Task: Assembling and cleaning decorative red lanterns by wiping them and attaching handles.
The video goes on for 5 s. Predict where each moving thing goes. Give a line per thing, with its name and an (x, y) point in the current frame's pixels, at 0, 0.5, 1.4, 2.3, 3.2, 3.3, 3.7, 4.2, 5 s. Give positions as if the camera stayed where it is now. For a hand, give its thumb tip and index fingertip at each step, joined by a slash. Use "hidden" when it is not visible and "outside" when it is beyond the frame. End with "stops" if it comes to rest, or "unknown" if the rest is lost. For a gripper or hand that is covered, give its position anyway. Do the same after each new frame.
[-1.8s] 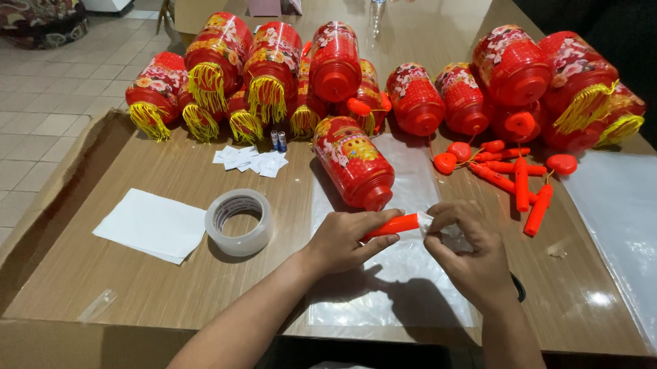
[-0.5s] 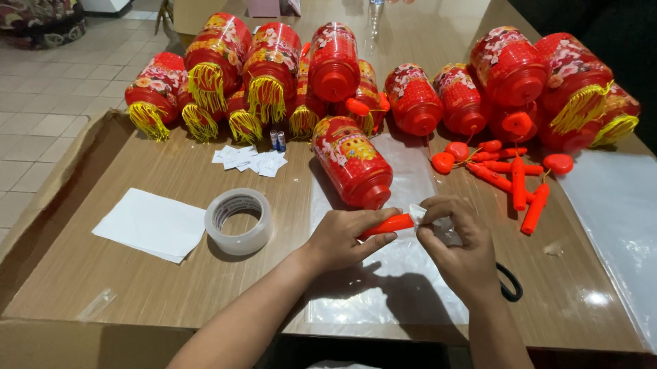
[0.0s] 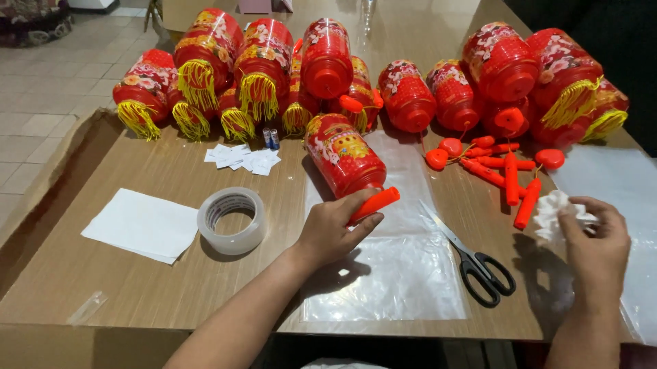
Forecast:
red tube lantern handle: (374, 204) (373, 204) (375, 207) (383, 212) (381, 206) (379, 202) (348, 174) (371, 185) (378, 191)
crumpled white tissue: (556, 215) (567, 240) (571, 233) (578, 240) (578, 240) (578, 240) (578, 240) (578, 240) (568, 236)
left hand: (376, 219)/(376, 191) (375, 217)/(375, 191) (375, 219)/(375, 195) (382, 223)/(381, 202) (379, 222)/(377, 195) (374, 218)/(371, 192) (345, 193)/(346, 175) (363, 204)/(360, 187) (370, 209)/(370, 191)
right hand: (560, 211)/(568, 201) (584, 225)/(584, 213) (546, 242)/(547, 239) (579, 293)/(577, 291) (537, 267)/(539, 263) (488, 247)/(488, 244) (412, 198)/(415, 185) (541, 266)/(543, 256) (561, 250)/(560, 240)

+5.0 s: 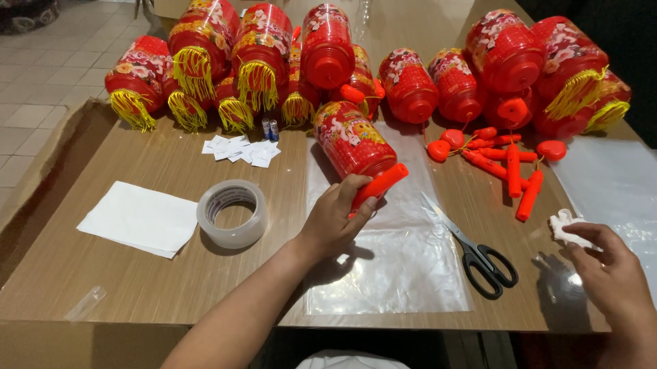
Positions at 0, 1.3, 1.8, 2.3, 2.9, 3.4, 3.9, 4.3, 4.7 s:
red tube lantern handle: (381, 183) (388, 183) (386, 182) (394, 182) (397, 177) (428, 175) (401, 182) stops
red handle cap on cord: hidden (344, 181) (343, 181) (347, 184) (342, 184) (383, 285) stops
left hand: (372, 202)/(372, 184) (354, 181)/(349, 178) (355, 183)/(347, 176) (345, 166)/(341, 203) (338, 167)/(335, 199) (377, 221)/(367, 221) (333, 159)/(332, 158) (289, 131)/(288, 110) (265, 136)/(273, 125)
right hand: (562, 243)/(561, 233) (421, 173)/(406, 173) (418, 168)/(406, 179) (406, 197)/(420, 189) (413, 181)/(417, 171) (441, 158)/(439, 161) (414, 189)/(420, 194) (405, 192)/(411, 183) (399, 194)/(406, 182)

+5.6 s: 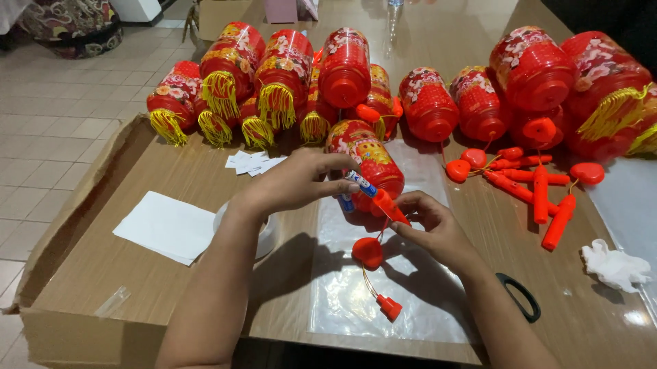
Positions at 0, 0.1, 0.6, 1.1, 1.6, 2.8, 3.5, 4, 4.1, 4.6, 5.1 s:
red tube lantern handle: (392, 210) (391, 211) (390, 212) (388, 208) (389, 210) (411, 196) (396, 206) (394, 207) (394, 206) (393, 216) (393, 228)
red handle cap on cord: (389, 306) (389, 306) (389, 306) (389, 306) (389, 306) (363, 191) (359, 205) (359, 207) (359, 205) (357, 211) (359, 218)
blue AA battery: (346, 203) (348, 202) (352, 205) (361, 187) (373, 189) hidden hidden hidden hidden hidden hidden
left hand: (353, 186)/(362, 173) (354, 185)/(362, 173) (364, 193)/(372, 172) (368, 178)/(375, 155) (382, 187)/(383, 160) (368, 201)/(366, 187) (367, 207)/(363, 203) (369, 208)/(368, 209) (370, 210)/(368, 209) (366, 220)/(366, 206) (363, 227)/(366, 214)
right hand: (389, 229)/(389, 204) (388, 230)/(389, 204) (385, 233)/(386, 207) (384, 232)/(385, 205) (386, 233)/(386, 206) (403, 207)/(402, 185) (399, 218)/(396, 199) (397, 217)/(394, 201) (397, 217)/(394, 202) (392, 224)/(387, 207) (394, 231)/(391, 222)

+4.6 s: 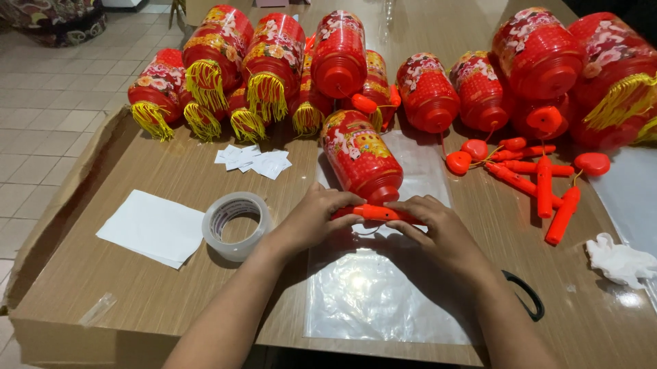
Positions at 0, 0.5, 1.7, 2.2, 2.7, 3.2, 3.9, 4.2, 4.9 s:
left hand: (364, 219)/(364, 205) (361, 227)/(363, 213) (358, 191)/(354, 214) (366, 203)/(362, 204) (370, 221)/(371, 206) (368, 220)/(369, 206) stops
right hand: (391, 224)/(386, 205) (393, 231)/(390, 221) (389, 217)/(386, 205) (391, 218)/(389, 204) (395, 221)/(387, 209) (397, 233)/(398, 219) (406, 212)/(398, 214) (404, 217)/(399, 214) (402, 216)/(403, 212)

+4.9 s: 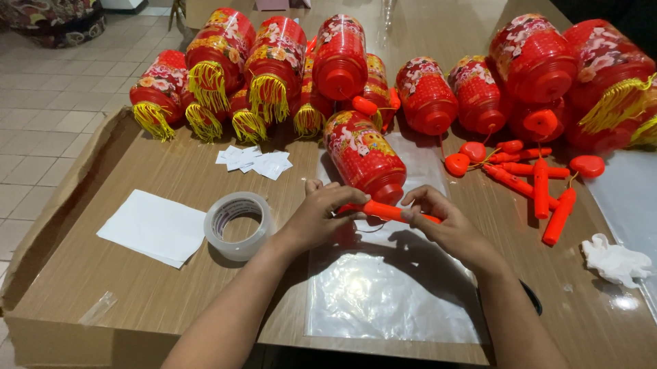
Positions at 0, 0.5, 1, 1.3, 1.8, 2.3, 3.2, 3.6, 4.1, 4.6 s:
red lantern with yellow tassel: (364, 157) (364, 157) (364, 157) (364, 157) (364, 157) (364, 157) (338, 186) (388, 238) (372, 196) (354, 180)
red tube lantern handle: (400, 214) (402, 214) (402, 215) (401, 214) (401, 231) (393, 227) (430, 256) (496, 220) (484, 182) (437, 196)
red handle cap on cord: (358, 206) (358, 207) (357, 206) (359, 206) (366, 212) (364, 217) (404, 253) (500, 203) (496, 134) (435, 159)
left hand: (366, 218)/(367, 205) (366, 216)/(368, 203) (365, 215)/(363, 201) (368, 216)/(367, 202) (370, 225)/(373, 209) (372, 229)/(373, 215) (318, 180)/(340, 157) (363, 246)/(375, 188) (335, 198)/(365, 170) (309, 157)/(358, 161)
right hand: (403, 217)/(403, 212) (401, 218)/(401, 205) (398, 218)/(396, 203) (400, 214)/(397, 213) (397, 226)/(382, 228) (390, 226)/(372, 224) (437, 254)/(414, 254) (509, 231)/(480, 229) (505, 167)/(472, 171) (451, 170)/(424, 197)

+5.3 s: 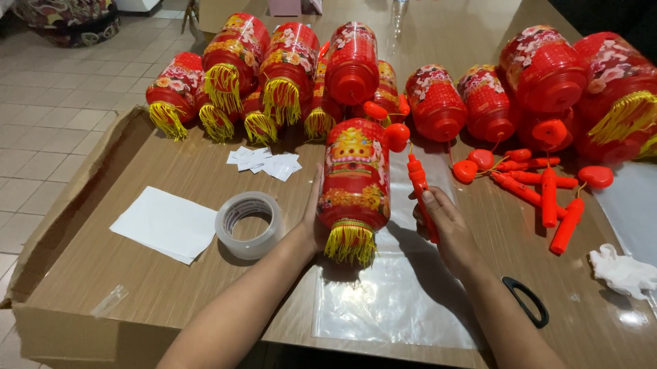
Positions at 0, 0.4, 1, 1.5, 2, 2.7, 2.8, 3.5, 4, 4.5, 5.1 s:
red lantern with yellow tassel: (354, 179) (369, 181) (401, 207) (367, 168) (377, 174) (355, 158) (351, 157) (341, 162) (340, 150) stops
red tube lantern handle: (425, 203) (435, 197) (450, 200) (463, 203) (445, 205) (458, 194) (464, 186) (404, 230) (404, 234) (400, 224) (403, 217)
red handle cap on cord: (414, 165) (429, 156) (455, 158) (480, 159) (453, 165) (458, 157) (459, 158) (378, 217) (382, 227) (378, 216) (376, 213)
left hand: (322, 160)/(370, 172) (335, 170)/(365, 162) (383, 238)/(372, 172) (356, 193)/(371, 180) (364, 210)/(393, 195) (361, 194)/(317, 142) (358, 192)/(324, 145) (359, 208)/(361, 160) (387, 244)/(387, 223) (383, 229)/(384, 210) (381, 225)/(381, 205)
right hand: (428, 194)/(410, 194) (439, 186)/(423, 193) (459, 188)/(442, 175) (482, 182)/(454, 193) (452, 175)/(436, 177) (446, 186)/(447, 185) (450, 183)/(453, 189) (400, 236)/(389, 233) (401, 241)/(385, 236) (408, 225)/(398, 229) (404, 225)/(399, 215)

